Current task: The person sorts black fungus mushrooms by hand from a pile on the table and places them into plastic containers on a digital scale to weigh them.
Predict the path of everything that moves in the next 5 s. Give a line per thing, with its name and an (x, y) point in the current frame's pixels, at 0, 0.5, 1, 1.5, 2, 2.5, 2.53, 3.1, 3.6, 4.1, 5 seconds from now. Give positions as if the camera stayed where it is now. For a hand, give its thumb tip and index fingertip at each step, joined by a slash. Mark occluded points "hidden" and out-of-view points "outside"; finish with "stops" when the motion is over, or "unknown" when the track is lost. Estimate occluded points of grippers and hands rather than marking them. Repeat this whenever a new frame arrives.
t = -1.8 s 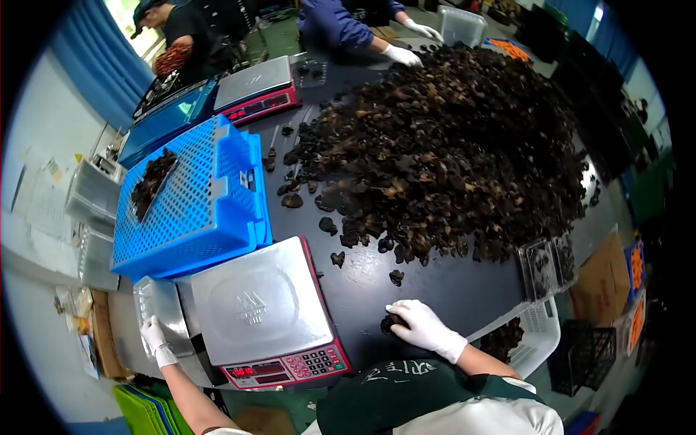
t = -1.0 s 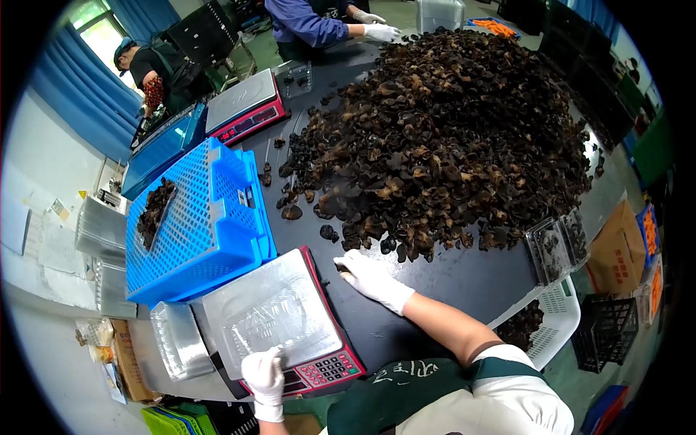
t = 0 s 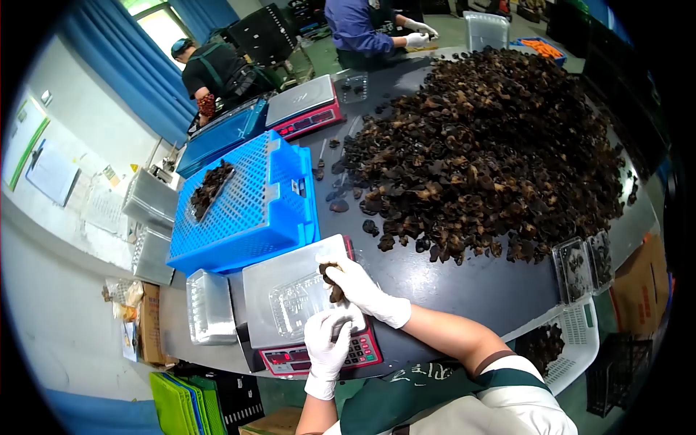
round black fungus piece: (328, 273) (314, 290) stops
small brown fungus piece: (336, 294) (350, 305) (350, 305) (344, 309) hidden hidden hidden hidden hidden hidden hidden
handful of black fungus: hidden hidden hidden (457, 239) (460, 269) (460, 269) (460, 269) (459, 279) (442, 309) (435, 327) (430, 324)
small black fungus piece: hidden hidden hidden hidden hidden hidden hidden hidden hidden (488, 303) (506, 298)
left hand: (347, 325)/(342, 317) (329, 329)/(325, 324) (430, 295)/(433, 278) (353, 308)/(352, 299) (391, 314)/(390, 309) (437, 286)/(438, 274) (432, 278)/(431, 265) (439, 289)/(441, 274) (431, 304)/(432, 286) (416, 339)/(416, 326) (418, 327)/(416, 314)
right hand: (326, 268)/(316, 260) (449, 298)/(438, 310) (481, 273)/(478, 265) (443, 244)/(450, 221) (460, 312)/(455, 304) (506, 323)/(508, 326) (508, 309)/(509, 310) (457, 308)/(454, 289) (452, 313)/(452, 288) (489, 312)/(487, 299) (509, 300)/(502, 290)

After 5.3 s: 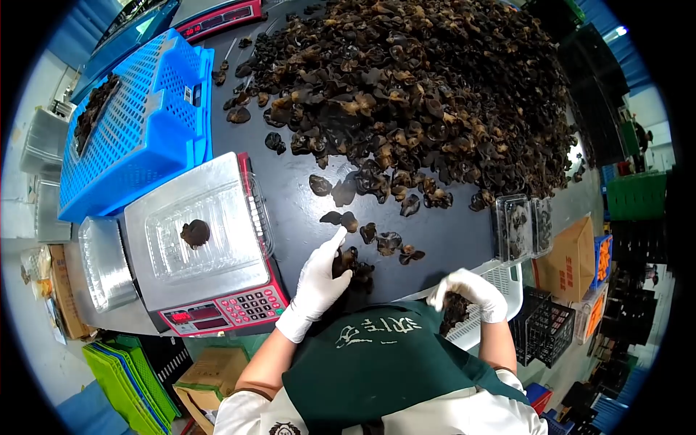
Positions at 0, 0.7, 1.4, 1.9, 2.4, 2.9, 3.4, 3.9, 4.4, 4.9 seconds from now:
handful of black fungus: (353, 269) (344, 262) (351, 275) (361, 265) (373, 253) (389, 251) (389, 251) (389, 251) (378, 253) (362, 250)
left hand: (345, 271)/(342, 230) (318, 271)/(322, 234) (330, 254)/(333, 238) (379, 226)/(384, 207) (335, 249)/(350, 242) (329, 243)/(332, 221) (362, 190)/(361, 172) (334, 184)/(316, 157) (351, 249)/(353, 224) (308, 259)/(299, 234)
right hand: (448, 277)/(438, 299) (377, 256)/(366, 238) (463, 274)/(462, 256) (440, 239)/(443, 219) (379, 264)/(380, 235) (388, 228)/(393, 205) (390, 194)/(388, 171) (428, 198)/(435, 190) (386, 269)/(395, 258) (381, 212)/(381, 212)

